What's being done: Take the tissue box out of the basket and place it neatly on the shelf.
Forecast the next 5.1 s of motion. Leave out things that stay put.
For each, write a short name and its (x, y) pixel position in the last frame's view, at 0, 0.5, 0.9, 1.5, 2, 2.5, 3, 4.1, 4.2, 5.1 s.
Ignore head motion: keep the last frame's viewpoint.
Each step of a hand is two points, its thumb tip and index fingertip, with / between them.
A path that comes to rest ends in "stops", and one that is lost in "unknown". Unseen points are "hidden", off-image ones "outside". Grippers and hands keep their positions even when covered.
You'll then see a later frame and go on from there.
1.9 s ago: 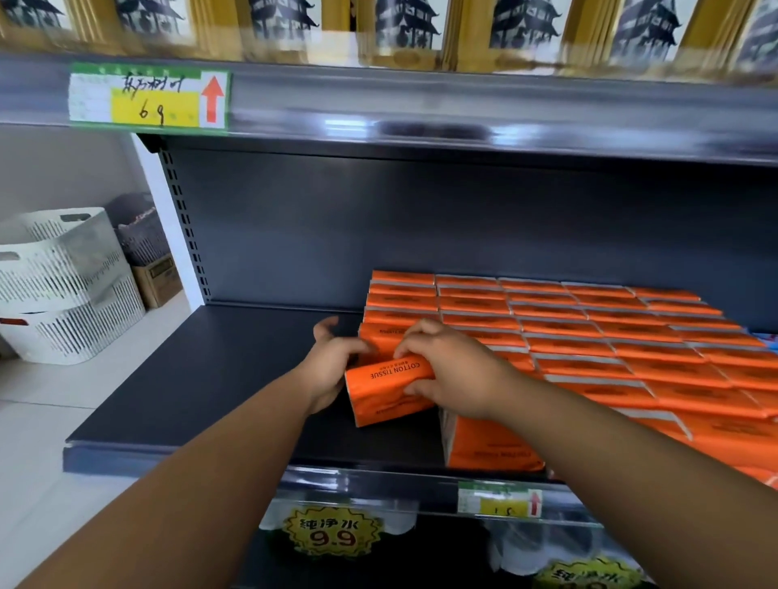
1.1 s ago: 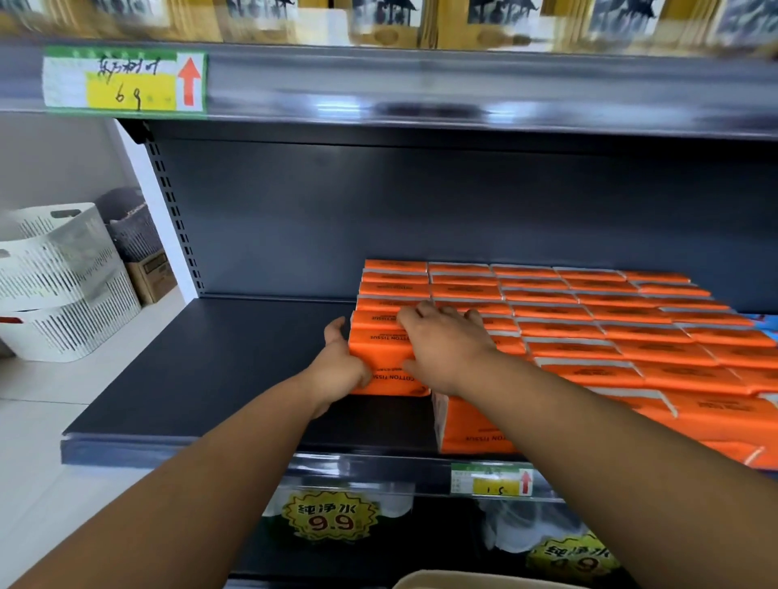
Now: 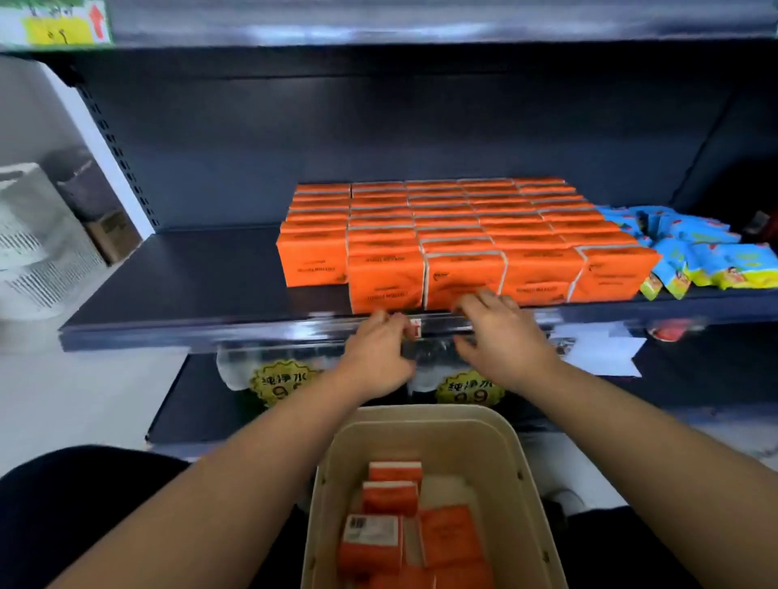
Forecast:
orange tissue pack: hidden outside outside outside outside (400, 560) (368, 460) (304, 262) (309, 264) (307, 251)
orange tissue pack: hidden outside outside outside (441, 581) (450, 543) (449, 492) (318, 356) (318, 352) (292, 275)
left hand: (412, 361)/(410, 337) (378, 515)/(382, 479) (394, 571)/(397, 535) outside outside/(400, 569) (393, 564)/(398, 533) (379, 451)/(389, 423) (295, 261)/(309, 232) (301, 261)/(315, 230) (267, 260)/(273, 258)
right hand: (454, 334)/(454, 304) (453, 497)/(446, 470) outside/(452, 565) outside/(437, 567) outside/(438, 559) (467, 544)/(439, 498) (477, 473)/(452, 459) (354, 346)/(321, 326) (353, 342)/(320, 322) (310, 275)/(304, 245)

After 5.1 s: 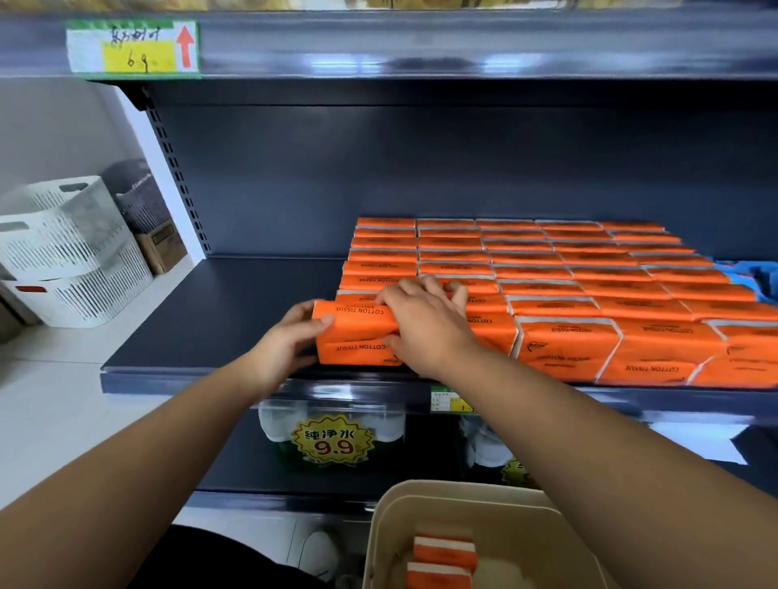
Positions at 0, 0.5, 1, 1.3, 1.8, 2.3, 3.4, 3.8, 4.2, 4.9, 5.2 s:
orange tissue pack: (360, 333) (372, 336) (376, 342) stops
orange tissue pack: outside outside outside outside outside outside outside outside (437, 528) (303, 341) (257, 264)
orange tissue pack: outside outside outside outside outside outside outside outside outside (301, 424) (253, 332)
left hand: (334, 314)/(336, 304) (373, 351)/(366, 300) (385, 323)/(383, 278) (483, 459)/(496, 432) outside/(448, 574) outside outside outside/(451, 560) (411, 563)/(435, 509) (287, 375)/(299, 334) (229, 280)/(249, 249)
right hand: (380, 333)/(375, 296) (421, 339)/(392, 288) (432, 334)/(428, 306) (526, 405)/(520, 387) outside/(498, 573) outside outside outside outside/(460, 559) (343, 416)/(329, 369) (289, 330)/(291, 290)

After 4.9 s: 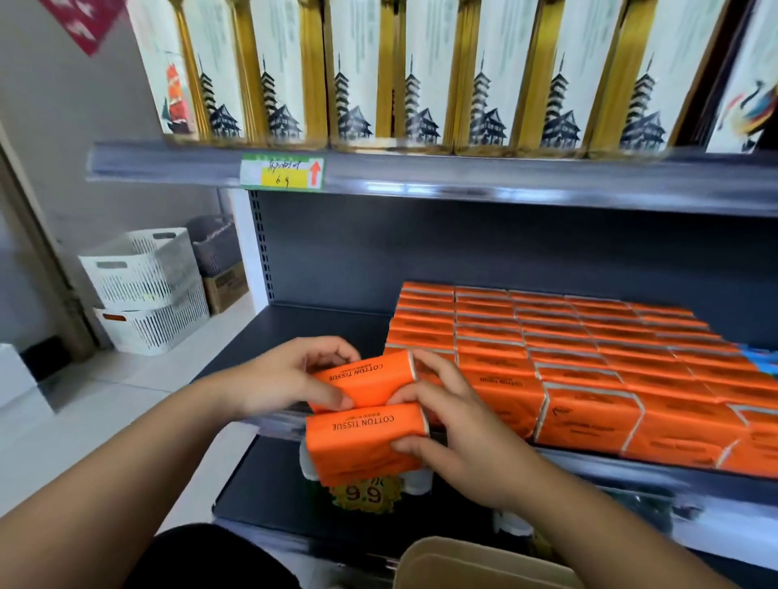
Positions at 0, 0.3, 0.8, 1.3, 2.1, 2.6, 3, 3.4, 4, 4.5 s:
orange tissue pack: (367, 380) (338, 318) (314, 281) (353, 293) (373, 285) stops
orange tissue pack: (366, 443) (331, 370) (316, 316) (353, 323) (375, 304) stops
left hand: (351, 406)/(361, 376) (320, 328)/(327, 304) (321, 329)/(309, 288) (355, 331)/(333, 289) (366, 316)/(352, 286) (357, 309)/(346, 273) (409, 311)/(403, 276) (484, 351)/(478, 313) (523, 554)/(523, 509) outside
right hand: (393, 445)/(385, 405) (353, 372)/(356, 339) (331, 314)/(333, 289) (367, 322)/(369, 298) (381, 311)/(390, 280) (400, 300)/(408, 278) (494, 304)/(489, 280) (593, 354)/(585, 320) (607, 556)/(589, 535) outside

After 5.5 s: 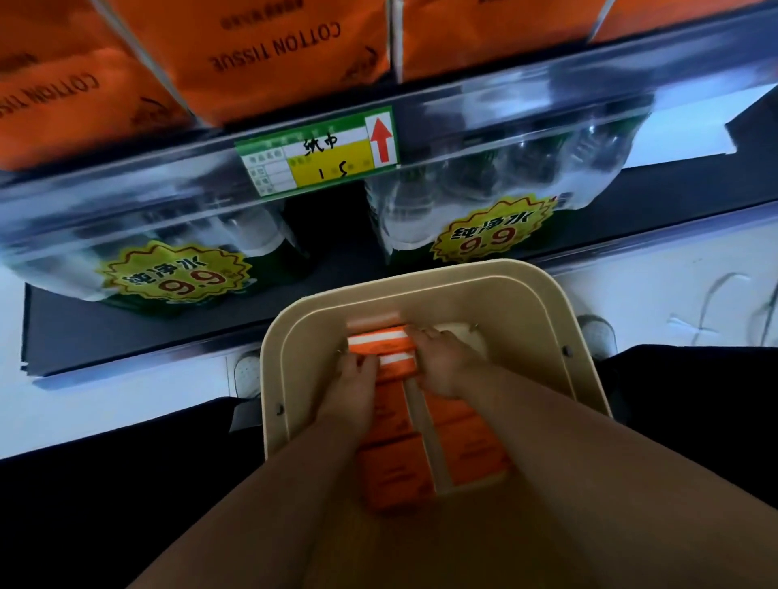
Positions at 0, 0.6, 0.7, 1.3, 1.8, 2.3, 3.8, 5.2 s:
pair of orange tissue packs: (383, 352) (382, 364) (383, 363) (401, 358) (422, 382) (297, 371) outside outside
left hand: (383, 404)/(381, 359) (373, 370)/(361, 336) (372, 370)/(363, 339) (386, 394)/(370, 324) (406, 398)/(387, 326) (257, 397)/(254, 258) outside outside
right hand: (411, 376)/(406, 324) (405, 373)/(395, 333) (407, 371)/(396, 336) (429, 386)/(423, 334) (460, 355)/(460, 274) (405, 350)/(392, 189) outside outside

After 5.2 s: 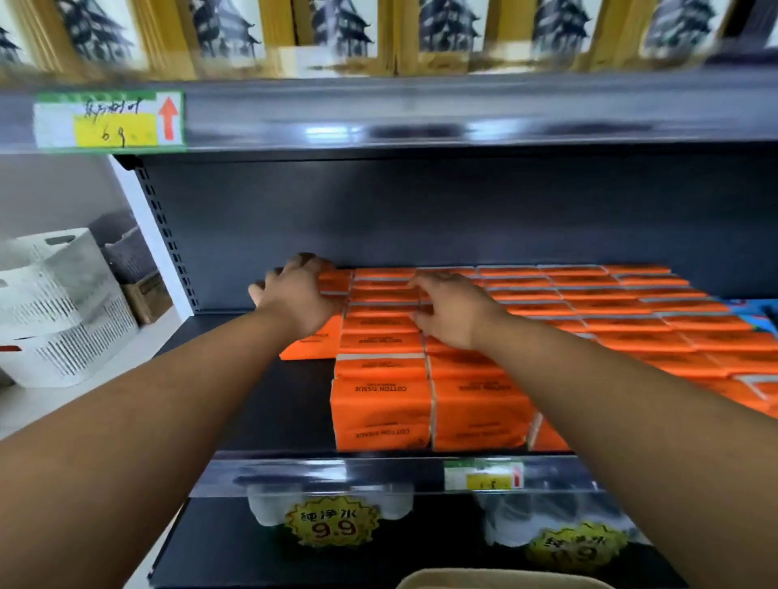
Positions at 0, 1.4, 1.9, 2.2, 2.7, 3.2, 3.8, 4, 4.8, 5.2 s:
orange tissue pack: outside outside outside outside outside outside outside outside (426, 580) (310, 491)
orange tissue pack: outside outside outside outside outside outside outside outside outside (460, 521)
left hand: (349, 296)/(334, 259) outside outside outside outside outside outside outside (421, 546)/(425, 505) (300, 461)/(320, 429)
right hand: (407, 314)/(410, 283) outside outside outside outside outside outside outside outside/(530, 550) (467, 469)/(432, 434)

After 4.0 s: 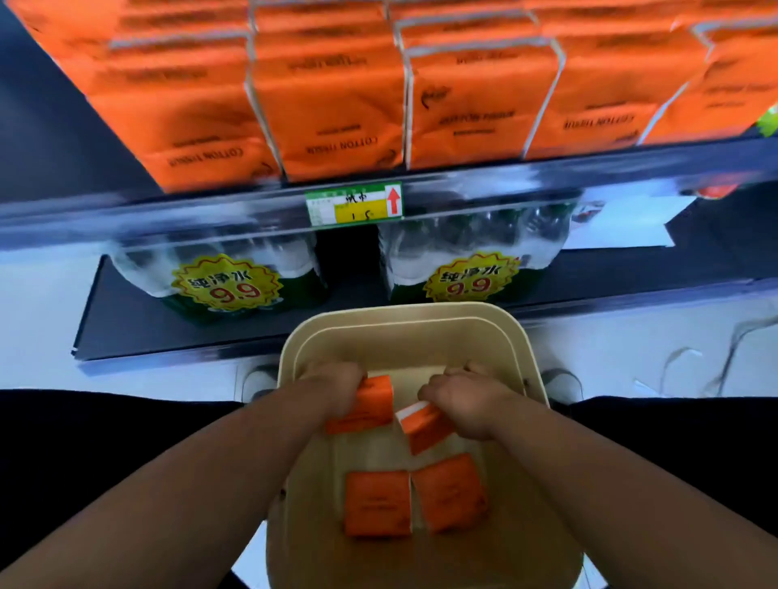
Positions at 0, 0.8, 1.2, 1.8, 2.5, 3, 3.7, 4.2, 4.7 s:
orange tissue pack: (362, 406) (264, 288) (26, 184) outside outside outside outside outside outside
orange tissue pack: (425, 426) (375, 308) (146, 142) outside outside (18, 66) (47, 70) outside outside
left hand: (357, 402)/(359, 386) (246, 264)/(261, 228) outside/(6, 104) outside outside outside (46, 102)/outside outside (424, 170)/(433, 90)
right hand: (452, 409)/(423, 394) (392, 284)/(355, 242) (207, 112)/(137, 58) outside (45, 71)/outside (63, 53)/outside (59, 43)/outside outside (510, 149)/(521, 78)

